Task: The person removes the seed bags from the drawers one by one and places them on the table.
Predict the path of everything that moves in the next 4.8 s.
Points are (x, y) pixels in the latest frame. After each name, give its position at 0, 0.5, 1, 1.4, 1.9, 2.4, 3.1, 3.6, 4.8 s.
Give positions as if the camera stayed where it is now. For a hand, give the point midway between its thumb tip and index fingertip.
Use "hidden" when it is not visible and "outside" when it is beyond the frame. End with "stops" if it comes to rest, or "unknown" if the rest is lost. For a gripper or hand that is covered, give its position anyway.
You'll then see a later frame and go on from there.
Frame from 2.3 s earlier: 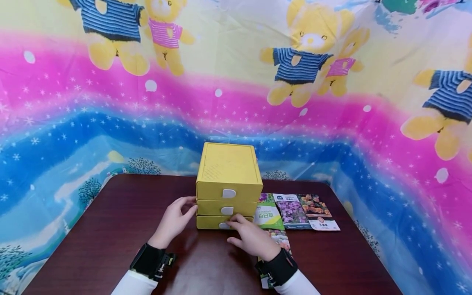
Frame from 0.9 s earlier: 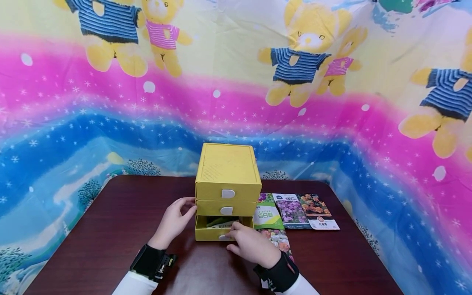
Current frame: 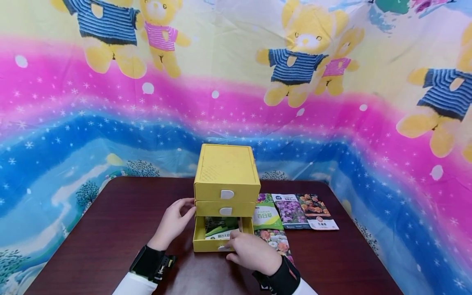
yellow drawer with white handle: (221, 234) (221, 236) (221, 237) (221, 238) (221, 242) stops
green gourd seed packet: (221, 228) (221, 228) (221, 228) (221, 228) (221, 228) (221, 228) (221, 228) (216, 237) (215, 236)
right hand: (226, 257) (225, 258) (226, 261) (226, 264) (225, 270) (224, 274) (229, 247) (229, 252) (229, 248)

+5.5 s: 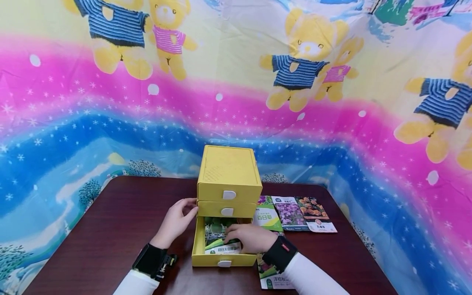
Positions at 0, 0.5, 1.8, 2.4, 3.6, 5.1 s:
green gourd seed packet: (219, 234) (219, 234) (218, 226) (224, 227) (261, 213) (302, 223)
right hand: (230, 249) (229, 249) (233, 231) (238, 222) (282, 208) (318, 220)

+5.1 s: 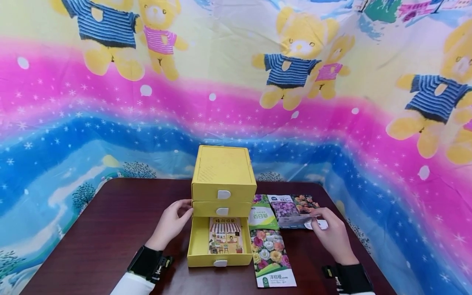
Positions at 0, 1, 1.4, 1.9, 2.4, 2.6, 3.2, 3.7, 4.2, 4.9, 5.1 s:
green gourd seed packet: (296, 220) (304, 231) (307, 237) (306, 246) (305, 251) (304, 252) (304, 251) (303, 251) (303, 247) stops
right hand: (312, 217) (328, 238) (325, 246) (324, 262) (321, 274) (319, 276) (321, 280) (316, 277) (313, 269) (286, 233) (270, 231)

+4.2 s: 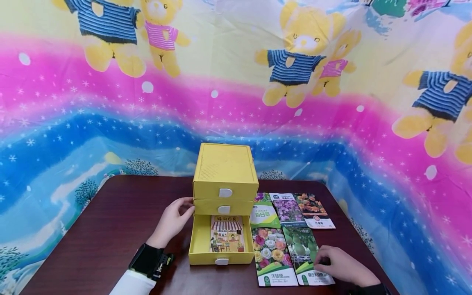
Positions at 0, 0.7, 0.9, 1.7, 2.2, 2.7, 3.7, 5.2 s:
cream seed packet with shop illustration: (227, 234) (227, 234) (227, 234) (227, 234) (225, 235) (223, 235) (224, 233) (222, 222)
right hand: (315, 269) (288, 233) (272, 230) (233, 236) (226, 243) (225, 245) (225, 243) (229, 227)

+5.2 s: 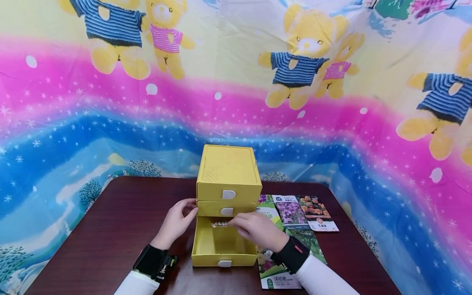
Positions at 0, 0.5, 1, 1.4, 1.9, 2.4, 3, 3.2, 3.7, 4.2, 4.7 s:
cream seed packet with shop illustration: (224, 224) (234, 223) (248, 220) (273, 208) (297, 201) (314, 213) (333, 225) (335, 227) (338, 228) (340, 234) (339, 244)
right hand: (232, 228) (241, 222) (263, 215) (285, 206) (312, 201) (332, 213) (349, 225) (350, 227) (352, 229) (357, 238) (357, 259)

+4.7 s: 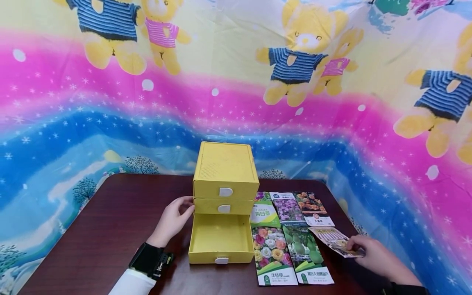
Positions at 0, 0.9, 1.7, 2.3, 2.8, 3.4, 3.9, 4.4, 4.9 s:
cream seed packet with shop illustration: (336, 242) (333, 251) (333, 254) (334, 254) (337, 257) stops
left hand: (194, 203) (194, 203) (194, 203) (194, 203) (194, 203) (196, 205) (197, 210) (197, 220) (196, 233)
right hand: (353, 256) (350, 275) (343, 272) (342, 267) (329, 248) (294, 226) (264, 225) (250, 234) (246, 239)

